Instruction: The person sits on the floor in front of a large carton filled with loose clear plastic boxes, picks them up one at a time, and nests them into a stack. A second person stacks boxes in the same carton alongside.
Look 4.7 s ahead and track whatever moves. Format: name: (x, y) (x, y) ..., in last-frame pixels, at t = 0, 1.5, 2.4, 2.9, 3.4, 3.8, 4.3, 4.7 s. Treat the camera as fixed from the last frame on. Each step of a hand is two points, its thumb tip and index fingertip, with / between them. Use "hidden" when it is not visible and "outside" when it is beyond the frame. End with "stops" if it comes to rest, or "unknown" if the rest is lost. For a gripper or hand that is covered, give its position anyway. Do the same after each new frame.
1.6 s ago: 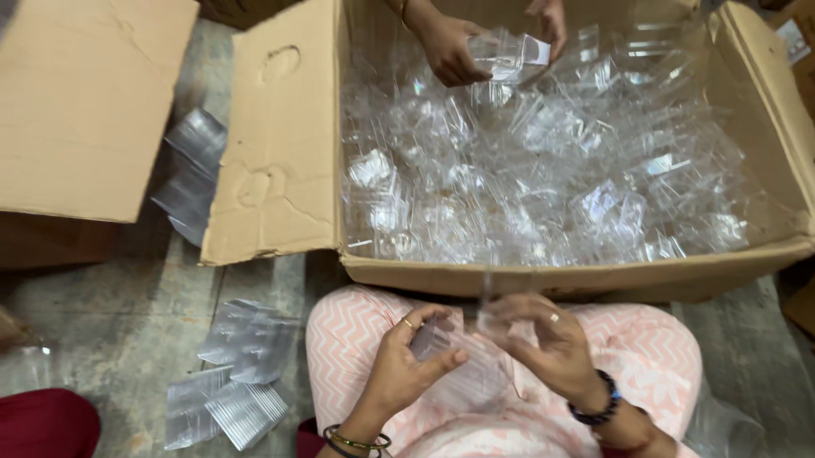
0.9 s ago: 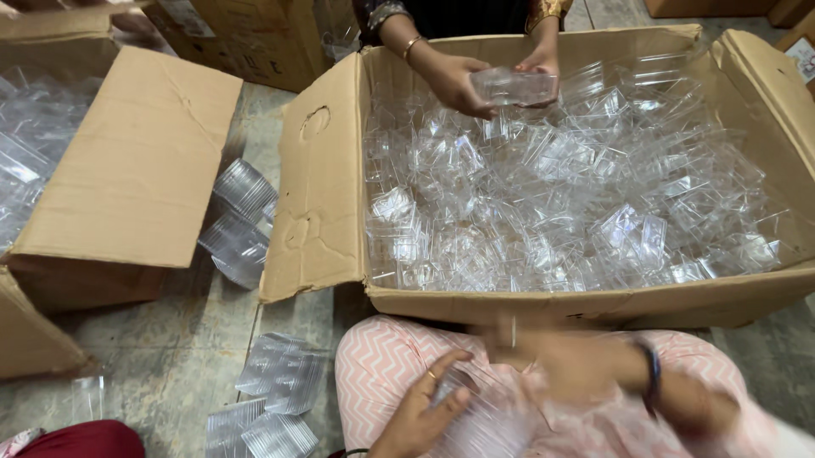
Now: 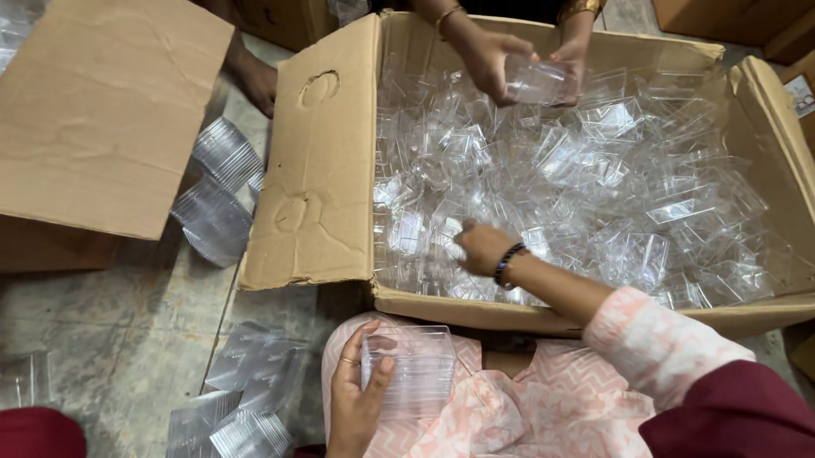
stack of nested clear plastic boxes: (409, 373) (464, 440) (460, 446) (476, 392) (499, 433) (507, 436) (511, 439) (516, 441)
clear plastic box: (446, 238) (513, 385) hidden hidden hidden hidden hidden hidden
left hand: (389, 359)/(377, 326) (448, 418)/(447, 363) (443, 409)/(428, 362) (418, 397)/(460, 384) (475, 429)/(467, 397) (488, 430)/(476, 397) (487, 428)/(476, 397) (477, 419)/(479, 398)
right hand: (463, 256)/(461, 248) (555, 438)/(534, 430) (486, 441)/(487, 411) (533, 403)/(519, 383) outside/(586, 428) (591, 456)/(575, 415) outside/(577, 418) outside/(582, 416)

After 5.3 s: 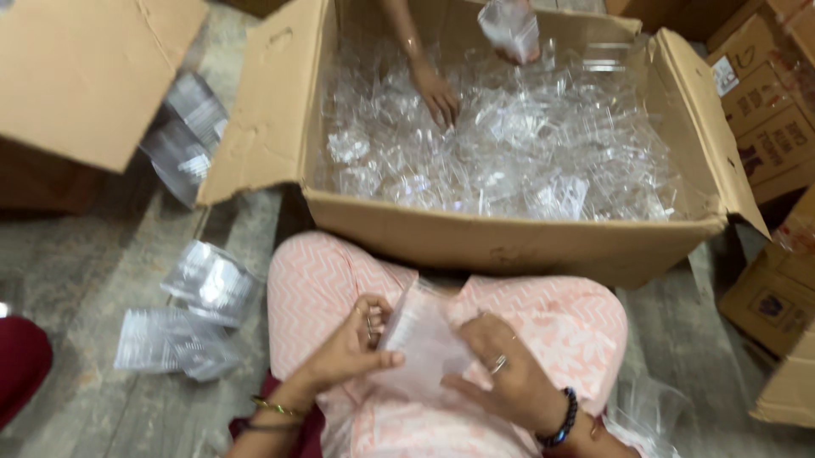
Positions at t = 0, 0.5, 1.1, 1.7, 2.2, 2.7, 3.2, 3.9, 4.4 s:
stack of nested clear plastic boxes: (425, 346) (341, 315) (345, 323) (375, 301) (403, 319) (310, 321) (230, 408) (206, 407) (165, 450)
clear plastic box: hidden (338, 148) (347, 143) (405, 201) hidden hidden hidden hidden hidden
left hand: (395, 352)/(390, 307) (315, 329)/(316, 292) (319, 321)/(315, 287) (358, 303)/(341, 264) (390, 326)/(367, 271) (299, 314)/(346, 301) (207, 390)/(256, 393) (240, 397)/(271, 381) (196, 399)/(235, 390)
right hand: (444, 384)/(453, 332) (341, 154)/(340, 149) (352, 152)/(349, 122) (431, 228)/(431, 212) (429, 333)/(440, 324) (473, 290)/(446, 275) (476, 296)/(468, 277) (420, 314)/(418, 292) (436, 298)/(431, 282)

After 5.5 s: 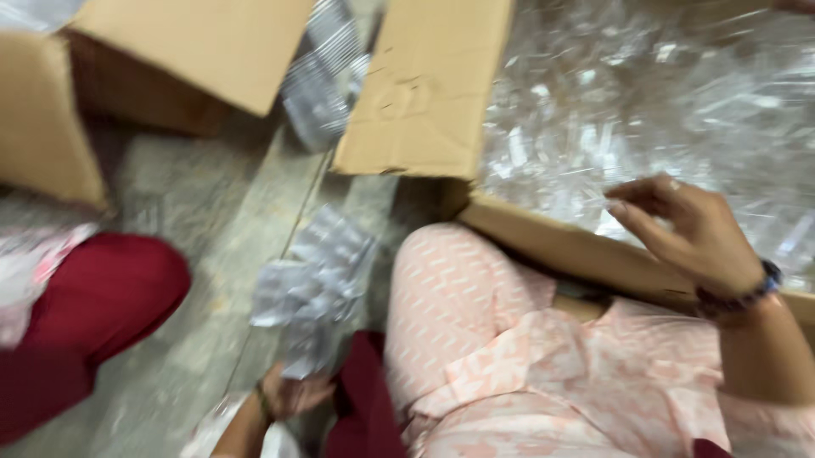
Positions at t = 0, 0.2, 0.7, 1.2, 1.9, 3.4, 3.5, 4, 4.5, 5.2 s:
stack of nested clear plastic boxes: hidden hidden hidden hidden hidden (579, 191) (636, 155) (688, 198) (628, 230) (548, 187)
clear plastic box: hidden hidden hidden (600, 146) (415, 217) (536, 39) (538, 40) (541, 37) (542, 31) (528, 21)
left hand: (312, 349)/(332, 362) (301, 365)/(301, 380) (392, 230)/(383, 215) (589, 139)/(568, 120) (384, 182)/(405, 166) (585, 35)/(528, 24) (582, 39)/(528, 32) (587, 36)/(533, 24) (588, 27)/(532, 17) (569, 17)/(515, 17)
right hand: (618, 209)/(615, 194) (564, 145)/(569, 134) (478, 161)/(506, 118) (643, 132)/(685, 102) (576, 189)/(567, 171) (572, 215)/(562, 161) (632, 190)/(642, 129) (693, 225)/(679, 172) (646, 266)/(628, 220) (535, 214)/(567, 171)

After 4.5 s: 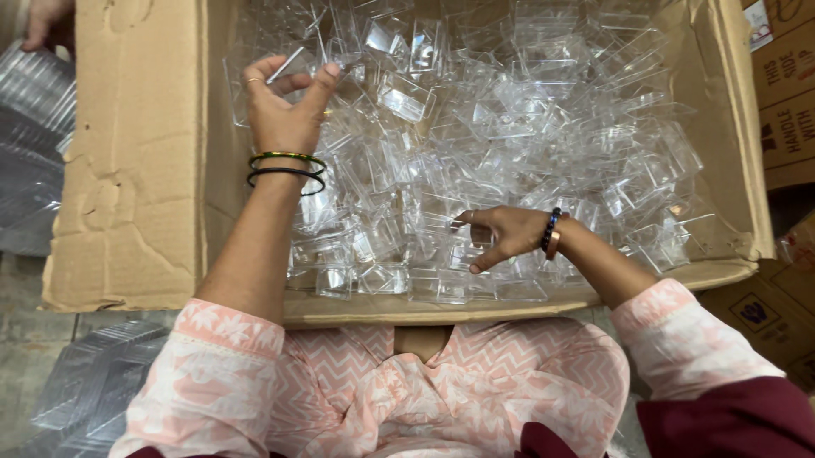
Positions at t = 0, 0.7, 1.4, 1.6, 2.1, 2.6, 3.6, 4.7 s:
stack of nested clear plastic boxes: (458, 242) (373, 220) (314, 215) (338, 218) (404, 160) (435, 344) (423, 242) (351, 224)
clear plastic box: (293, 71) (274, 61) (217, 48) (222, 47) (263, 92) (418, 300) hidden hidden
left hand: (336, 63)/(280, 54) (312, 55)/(263, 54) (166, 25)/outside (177, 22)/outside (302, 83)/(264, 64) (439, 320)/(421, 259) (412, 227)/(395, 195) (305, 222)/(335, 186)
right hand: (478, 276)/(459, 228) (368, 252)/(389, 197) (332, 238)/(306, 189) (364, 244)/(339, 194) (406, 187)/(431, 124) (468, 394)/(481, 270) (626, 249)/(593, 247) (549, 214)/(552, 198)

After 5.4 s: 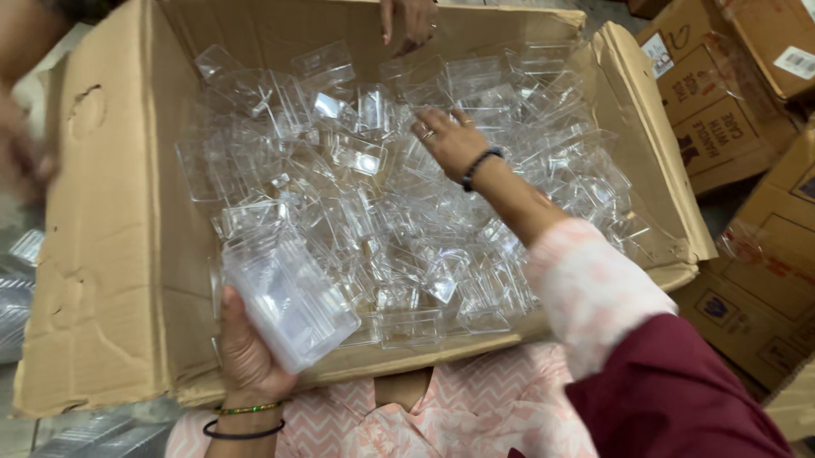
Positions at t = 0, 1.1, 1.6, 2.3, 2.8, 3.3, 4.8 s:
stack of nested clear plastic boxes: (290, 296) (425, 405) outside outside outside outside outside
left hand: (230, 295)/(261, 258) (333, 376)/(380, 349) (361, 450)/(399, 425) outside/(397, 440) outside/(395, 438) outside/(435, 424) outside/(439, 413)
right hand: (433, 139)/(408, 119) (505, 405)/(477, 371) outside outside/(503, 448) outside/(500, 440) outside (657, 350)/(674, 344)

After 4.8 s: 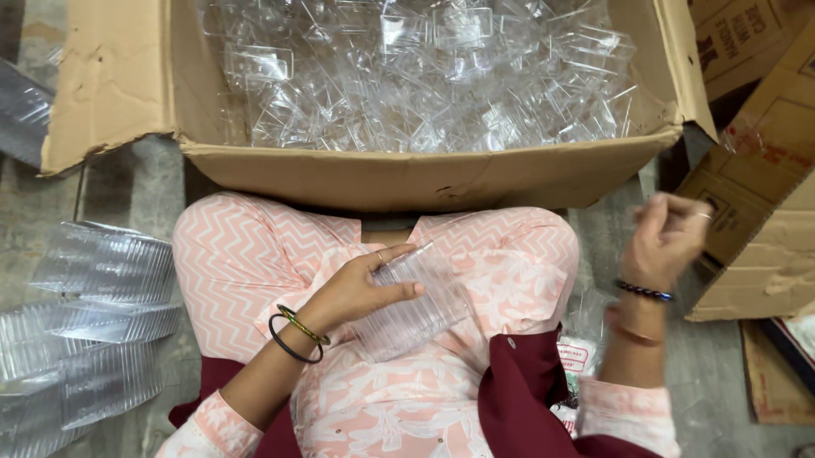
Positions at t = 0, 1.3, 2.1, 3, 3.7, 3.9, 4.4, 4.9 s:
stack of nested clear plastic boxes: (407, 303) (410, 304) (376, 292) (385, 274) (377, 297) (317, 274) (185, 395) (174, 339)
clear plastic box: hidden hidden hidden (463, 179) (383, 243) hidden hidden hidden
left hand: (421, 292)/(417, 248) (387, 268)/(397, 278) (358, 273)/(366, 241) (371, 261)/(368, 208) (340, 250)/(355, 210) (271, 251)/(320, 238) (158, 394)/(197, 378) (178, 335)/(192, 326)
right hand: (629, 200)/(646, 196) (455, 325)/(464, 275) (431, 297)/(428, 249) (486, 224)/(478, 214) (462, 292)/(446, 248) (466, 263)/(475, 216) (426, 267)/(422, 226) (411, 252)/(408, 224)

